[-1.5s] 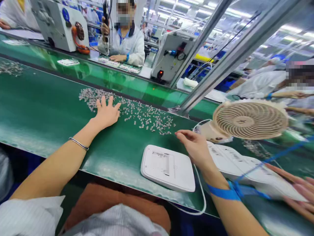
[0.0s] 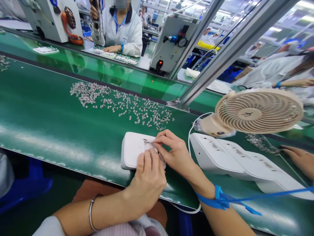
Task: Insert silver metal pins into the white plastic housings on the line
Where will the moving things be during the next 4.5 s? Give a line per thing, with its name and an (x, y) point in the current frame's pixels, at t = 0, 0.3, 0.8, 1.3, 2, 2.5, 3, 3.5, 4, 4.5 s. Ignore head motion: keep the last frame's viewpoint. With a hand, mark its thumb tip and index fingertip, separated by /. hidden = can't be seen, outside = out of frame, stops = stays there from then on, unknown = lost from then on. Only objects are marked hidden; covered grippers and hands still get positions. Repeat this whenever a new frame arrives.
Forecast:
white plastic housing: (141, 151) (141, 151) (141, 151) (141, 151) (139, 151) (134, 147) (23, 109) (23, 109) (23, 109) hidden
white plastic housing: (212, 155) (212, 155) (212, 155) (212, 155) (212, 155) (212, 155) (212, 155) (222, 166) (104, 145) (127, 152)
left hand: (161, 167)/(157, 151) (162, 168)/(158, 150) (164, 167)/(157, 150) (162, 168)/(158, 150) (161, 166)/(156, 153) (150, 161)/(146, 147) (82, 129)/(65, 115) (112, 150)/(105, 129) (126, 165)/(115, 153) (156, 167)/(139, 143)
right hand: (157, 141)/(154, 146) (157, 141)/(154, 146) (160, 146)/(154, 148) (159, 147)/(152, 147) (157, 149)/(149, 149) (168, 134)/(169, 134) (199, 159)/(220, 152) (217, 168)/(231, 159) (164, 131)/(162, 128) (158, 137)/(158, 137)

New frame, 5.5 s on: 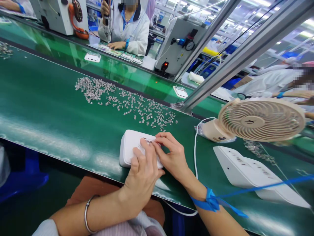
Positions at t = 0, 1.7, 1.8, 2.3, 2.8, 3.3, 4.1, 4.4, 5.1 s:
white plastic housing: (140, 150) (14, 86) (14, 86) (14, 86) (14, 86) (14, 86) hidden hidden hidden
white plastic housing: (235, 168) hidden (232, 166) (121, 138) (132, 151) stops
left hand: (159, 165)/(152, 143) (111, 132)/(99, 114) (124, 146)/(118, 123) (145, 170)/(135, 148) (156, 170)/(148, 148) (155, 170)/(147, 147) (157, 167)/(147, 145) stops

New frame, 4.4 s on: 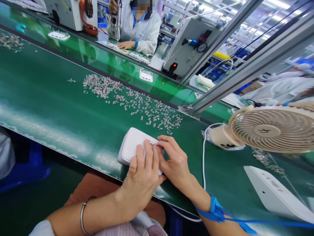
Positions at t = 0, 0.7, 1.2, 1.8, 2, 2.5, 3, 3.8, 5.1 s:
white plastic housing: (139, 150) (139, 150) (139, 150) (73, 104) (42, 88) (42, 88) (42, 88) (42, 88) hidden
white plastic housing: (276, 194) (276, 194) (276, 194) (230, 171) (231, 175) (136, 145) (139, 154) (142, 154) (142, 154)
left hand: (164, 171)/(156, 147) (163, 170)/(154, 146) (162, 169)/(154, 146) (105, 124)/(82, 102) (123, 139)/(114, 118) (141, 163)/(129, 152) (158, 178)/(155, 151) (160, 172)/(154, 149) (160, 171)/(155, 149)
right hand: (159, 146)/(155, 147) (161, 149)/(157, 149) (161, 154)/(154, 150) (218, 172)/(241, 172) (229, 177)/(243, 177) (167, 152)/(173, 137) (169, 133)/(168, 135) (163, 148)/(162, 150) (162, 155)/(153, 152)

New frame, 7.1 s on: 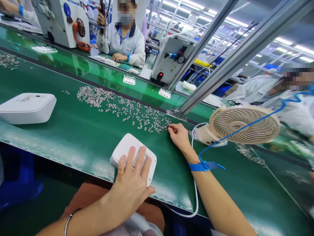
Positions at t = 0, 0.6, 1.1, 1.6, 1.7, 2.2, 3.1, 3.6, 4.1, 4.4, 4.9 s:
white plastic housing: (133, 159) (132, 158) (132, 157) (131, 156) (130, 156) (130, 156) (126, 152) (126, 152) (126, 152) (125, 152) (88, 128)
left hand: (155, 184)/(151, 157) (153, 183)/(145, 157) (154, 180)/(145, 155) (153, 180)/(145, 155) (153, 181)/(145, 155) (153, 180)/(146, 154) (152, 170)/(140, 148) (155, 170)/(140, 150) (154, 172)/(142, 149) (155, 172)/(142, 148) (117, 140)/(95, 121)
right hand: (169, 128)/(167, 127) (171, 128)/(169, 126) (172, 130)/(168, 128) (163, 131)/(160, 128) (159, 133)/(155, 131) (153, 140)/(148, 141) (147, 146)/(144, 150) (147, 147)/(143, 151) (150, 149)/(145, 151) (150, 154)/(142, 152) (193, 150)/(201, 143)

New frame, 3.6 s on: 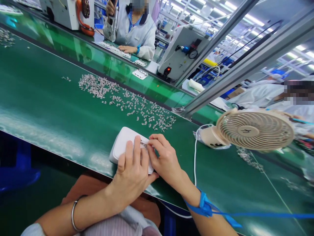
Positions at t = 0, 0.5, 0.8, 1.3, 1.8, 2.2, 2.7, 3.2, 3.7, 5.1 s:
white plastic housing: (132, 149) (132, 149) (130, 149) (91, 119) (18, 75) (18, 75) (18, 75) (18, 75) hidden hidden
white plastic housing: hidden hidden (269, 194) (269, 194) (219, 165) (125, 139) (140, 154) (131, 149) (131, 150) (134, 151)
left hand: (158, 168)/(144, 147) (156, 170)/(146, 146) (158, 170)/(146, 145) (120, 134)/(98, 113) (107, 129)/(86, 106) (133, 157)/(120, 147) (152, 183)/(150, 155) (145, 168)/(139, 145) (146, 167)/(141, 146) (149, 167)/(143, 145)
right hand: (151, 145)/(146, 148) (154, 147)/(149, 148) (154, 152)/(146, 150) (198, 150)/(207, 144) (213, 174)/(223, 162) (169, 137)/(169, 134) (167, 129)/(165, 129) (163, 134)/(163, 134) (150, 144)/(149, 147) (157, 146)/(150, 145)

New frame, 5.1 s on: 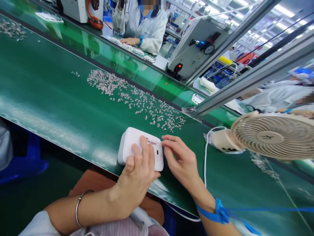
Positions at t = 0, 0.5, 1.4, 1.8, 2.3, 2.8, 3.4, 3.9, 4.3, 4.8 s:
white plastic housing: (141, 149) (17, 59) stops
pile of silver metal pins: (133, 98) (133, 98) (133, 98) (133, 98) (153, 99) (164, 100) stops
left hand: (156, 167)/(152, 144) (104, 125)/(89, 111) (85, 83)/(71, 72) (83, 69)/(74, 60) (99, 74)/(96, 69) (109, 77)/(107, 70) (122, 90)/(120, 79) (127, 86)/(127, 76) (124, 85)/(122, 79) (126, 87)/(124, 83)
right hand: (166, 146)/(159, 145) (160, 148)/(156, 148) (160, 150)/(156, 147) (160, 144)/(156, 145) (160, 138)/(154, 144) (162, 136)/(156, 144) stops

